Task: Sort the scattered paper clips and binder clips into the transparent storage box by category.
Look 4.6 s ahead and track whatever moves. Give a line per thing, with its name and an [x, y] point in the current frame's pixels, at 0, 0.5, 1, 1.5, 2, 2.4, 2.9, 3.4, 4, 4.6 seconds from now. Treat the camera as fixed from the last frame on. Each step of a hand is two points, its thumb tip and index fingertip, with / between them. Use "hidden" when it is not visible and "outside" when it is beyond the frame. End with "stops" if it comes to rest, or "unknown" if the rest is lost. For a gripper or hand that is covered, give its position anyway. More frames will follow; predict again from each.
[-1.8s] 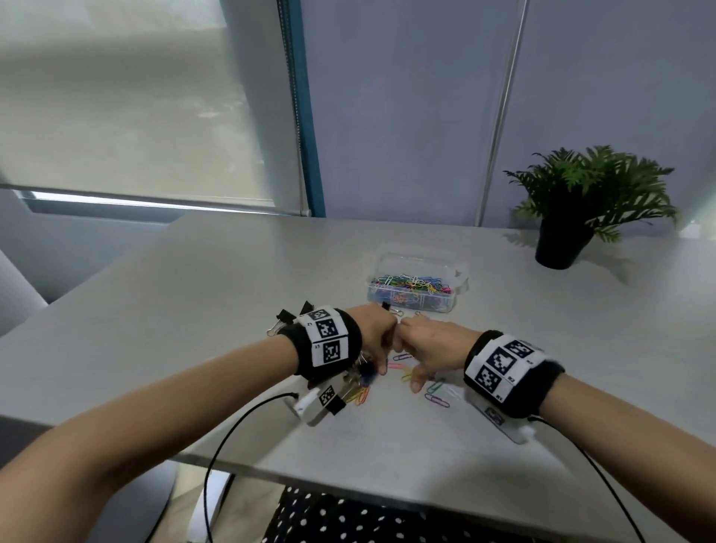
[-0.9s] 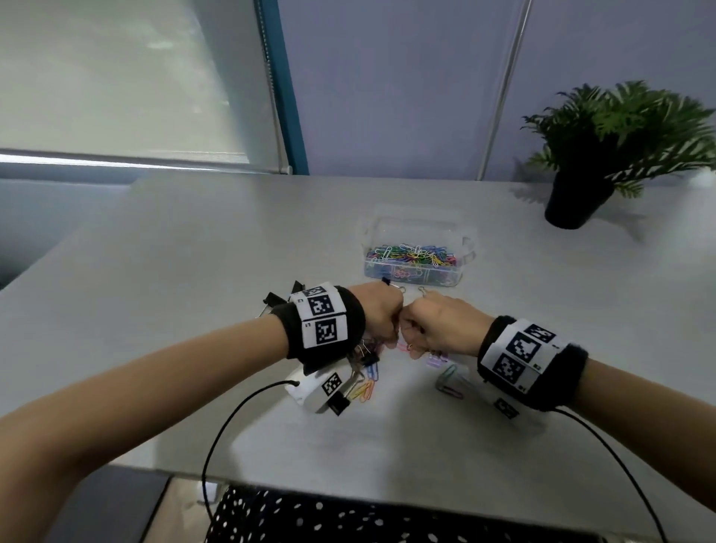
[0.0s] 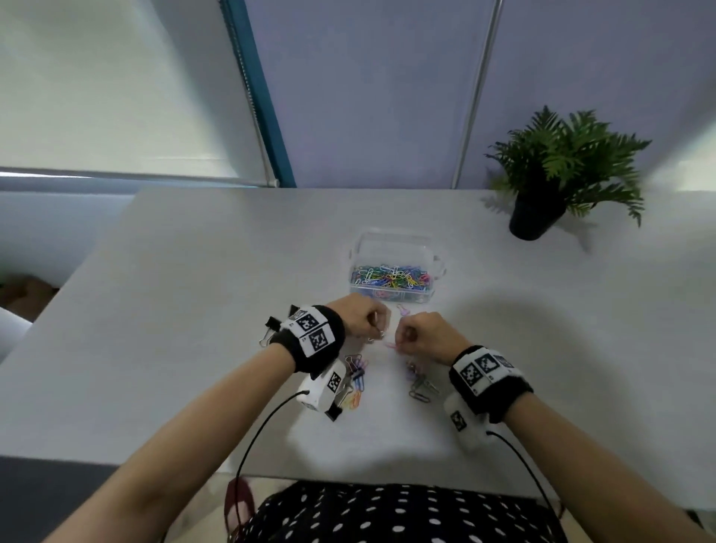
large black binder clip: [333, 412] [333, 412] [333, 412] [341, 397] [308, 360] stops
left hand: [379, 333]/[381, 329] [363, 255]/[366, 256] [348, 317]/[361, 319] [353, 411]/[348, 354] [317, 370]/[317, 349] [364, 356]/[356, 344] [363, 362]/[361, 353] [362, 362]/[354, 357] [368, 256]/[377, 256] [354, 365]/[357, 356]
right hand: [397, 351]/[399, 347] [401, 275]/[405, 270] [387, 337]/[378, 333] [367, 368]/[358, 353] [395, 329]/[397, 330] [384, 352]/[381, 346] [375, 353]/[371, 344] [384, 358]/[384, 357] [399, 261]/[394, 256] [418, 359]/[417, 353]

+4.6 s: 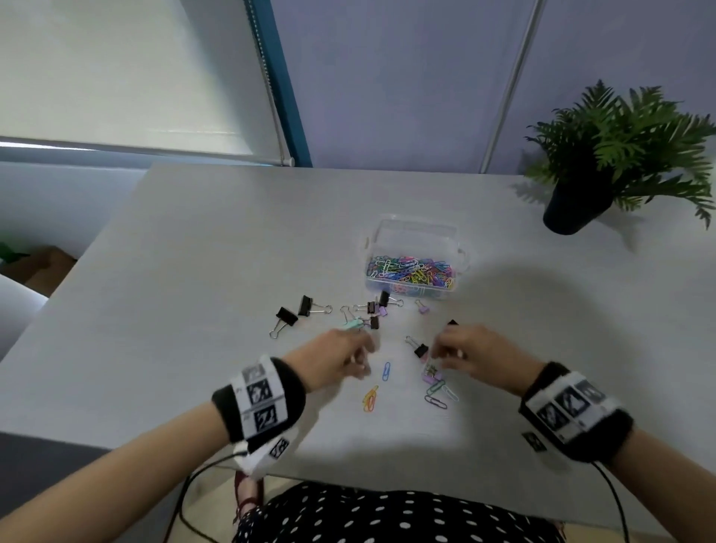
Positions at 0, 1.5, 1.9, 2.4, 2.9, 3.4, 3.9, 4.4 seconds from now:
small black binder clip: [421, 350] [421, 350] [421, 350] [421, 350] [421, 349] [405, 347] [395, 346] [388, 345]
orange paper clips: [370, 399] [392, 266] hidden hidden hidden hidden hidden hidden
white paper clip: [450, 393] [450, 393] [450, 393] [470, 415] hidden hidden hidden hidden
left hand: [366, 365]/[370, 354] [395, 268]/[393, 267] [394, 275]/[402, 269] [385, 369]/[392, 369] [407, 342]/[424, 338] [412, 344]/[430, 332] [416, 321]/[420, 318] [390, 252]/[399, 256]
right hand: [436, 362]/[435, 356] [463, 309]/[453, 304] [444, 285]/[438, 276] [469, 415]/[467, 410] [434, 383]/[430, 380] [448, 366]/[453, 365] [460, 302]/[466, 300] [436, 266]/[436, 263]

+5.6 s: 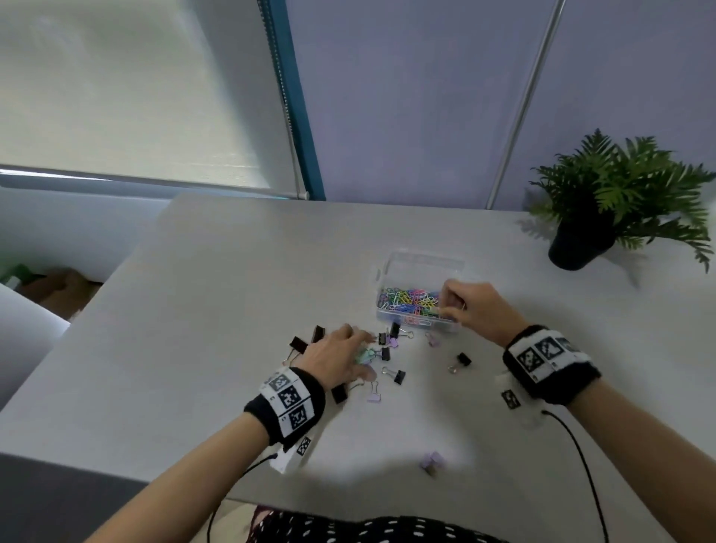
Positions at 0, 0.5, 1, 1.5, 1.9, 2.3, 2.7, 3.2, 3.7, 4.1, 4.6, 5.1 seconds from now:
transparent storage box: [420, 291] [420, 291] [420, 291] [420, 291] [420, 291] [420, 291] [420, 291] [420, 291] [420, 291] [423, 311] [422, 318] [422, 318]
mint green binder clip: [366, 356] [315, 330] [301, 285] [412, 267] [406, 282] [405, 279] [405, 301] [397, 335] stops
large black binder clip: [340, 393] [340, 393] [340, 393] [340, 393] [315, 357] [353, 386] [375, 394] [407, 404] [407, 404] [407, 404] [401, 406] [426, 387]
large black binder clip: [299, 345] [299, 345] [299, 345] [299, 345] [299, 345] [299, 345] [299, 345] [299, 345] [398, 381] [386, 327] [402, 288] [400, 287]
large black binder clip: [319, 334] [319, 334] [319, 334] hidden hidden hidden hidden [435, 324] [432, 263] [433, 286] stops
small black binder clip: [399, 377] [399, 385] [469, 406] stops
left hand: [376, 374]/[373, 336] [320, 334]/[325, 323] [300, 291]/[301, 290] [406, 269]/[407, 269] [399, 284]/[393, 286] [402, 279]/[404, 276] [396, 298]/[408, 293] [366, 314]/[381, 310] [383, 377]/[415, 364] [383, 335]/[391, 314] [394, 287]/[407, 271] [375, 358]/[383, 353]
right hand: [443, 313]/[445, 310] [390, 368]/[375, 341] [431, 387]/[426, 387] [358, 368]/[355, 357] [319, 398]/[306, 365] [367, 427]/[348, 401] [382, 399]/[369, 395] [438, 336]/[436, 329] [420, 283]/[416, 262] [419, 328]/[414, 303] [406, 436]/[404, 411] [416, 393]/[409, 376]

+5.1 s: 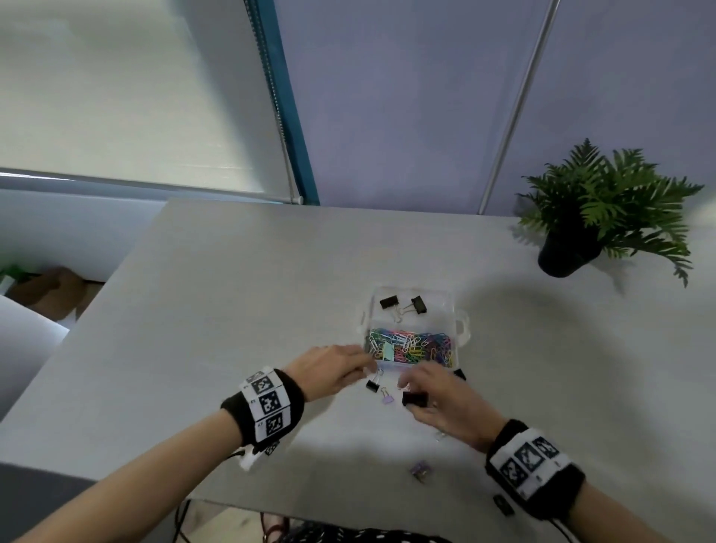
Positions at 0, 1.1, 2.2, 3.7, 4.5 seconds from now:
large black binder clip: [415, 399] [409, 316] [409, 316] [409, 316] hidden
small black binder clip: [460, 374] [460, 374] [460, 374] [464, 396] hidden
small black binder clip: [373, 386] [391, 315] hidden hidden hidden
purple binder clip cluster: [422, 471] [422, 467] [438, 293] [430, 318] hidden
left hand: [367, 368]/[375, 363] [398, 317]/[397, 305] [367, 324]/[351, 312] [374, 417]/[396, 392] [364, 420]/[382, 410]
right hand: [406, 403]/[399, 387] [434, 494]/[409, 487] [433, 295]/[434, 289] [449, 412]/[454, 404] [401, 357]/[383, 352]

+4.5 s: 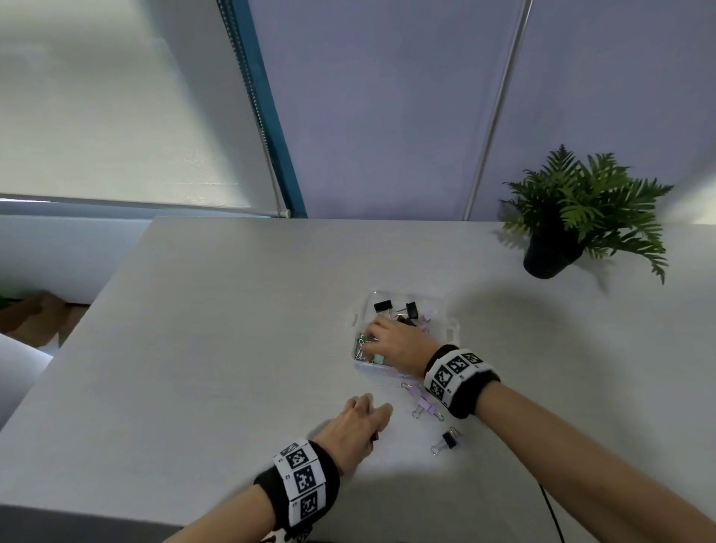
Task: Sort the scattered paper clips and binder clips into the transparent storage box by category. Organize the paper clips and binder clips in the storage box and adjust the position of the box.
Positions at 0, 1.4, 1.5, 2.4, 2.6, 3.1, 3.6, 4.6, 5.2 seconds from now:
mint green binder clip: [378, 358] [418, 319] stops
small black binder clip: [450, 440] [446, 454] [445, 454] [459, 447] [469, 395] [409, 324] hidden hidden hidden
small lilac binder clip: [422, 405] [422, 405] [422, 405] [422, 405] [422, 405] [422, 405] [424, 435] [403, 442] [386, 314]
left hand: [361, 433]/[379, 421] [399, 328]/[404, 317] [398, 305]/[401, 296] [424, 419]/[418, 388] [404, 406]/[413, 387] [388, 411]/[396, 400] [433, 449]/[420, 411] [399, 423]/[397, 433] [387, 311]/[386, 295]
right hand: [395, 366]/[377, 362] [445, 446]/[437, 446] [448, 443]/[440, 442] [455, 457]/[449, 456] [451, 409]/[448, 404] [411, 326]/[402, 322] [453, 467]/[434, 434] [449, 431]/[442, 430] [435, 311]/[431, 309]

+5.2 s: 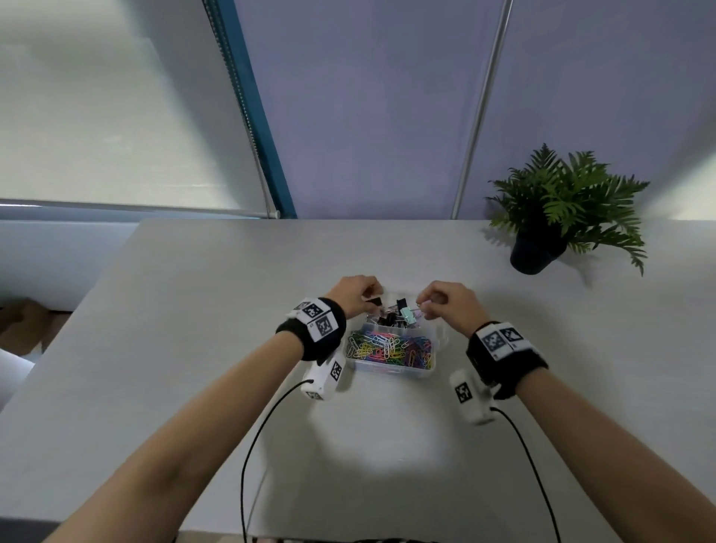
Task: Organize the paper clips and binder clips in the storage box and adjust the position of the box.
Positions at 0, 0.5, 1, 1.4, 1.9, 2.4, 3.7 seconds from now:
transparent storage box: [393, 336] [390, 354] [397, 387] [400, 386] [401, 383] [399, 383] [397, 352]
left hand: [378, 308]/[376, 292] [347, 356]/[341, 349] [348, 386]/[344, 373] [349, 386]/[344, 374] [350, 388]/[346, 379] [347, 392]/[346, 380] [341, 354]/[346, 352]
right hand: [425, 307]/[420, 305] [451, 373]/[429, 385] [406, 386]/[376, 400] [425, 403]/[417, 431] [403, 405]/[364, 407] [389, 401]/[351, 389] [445, 352]/[445, 360]

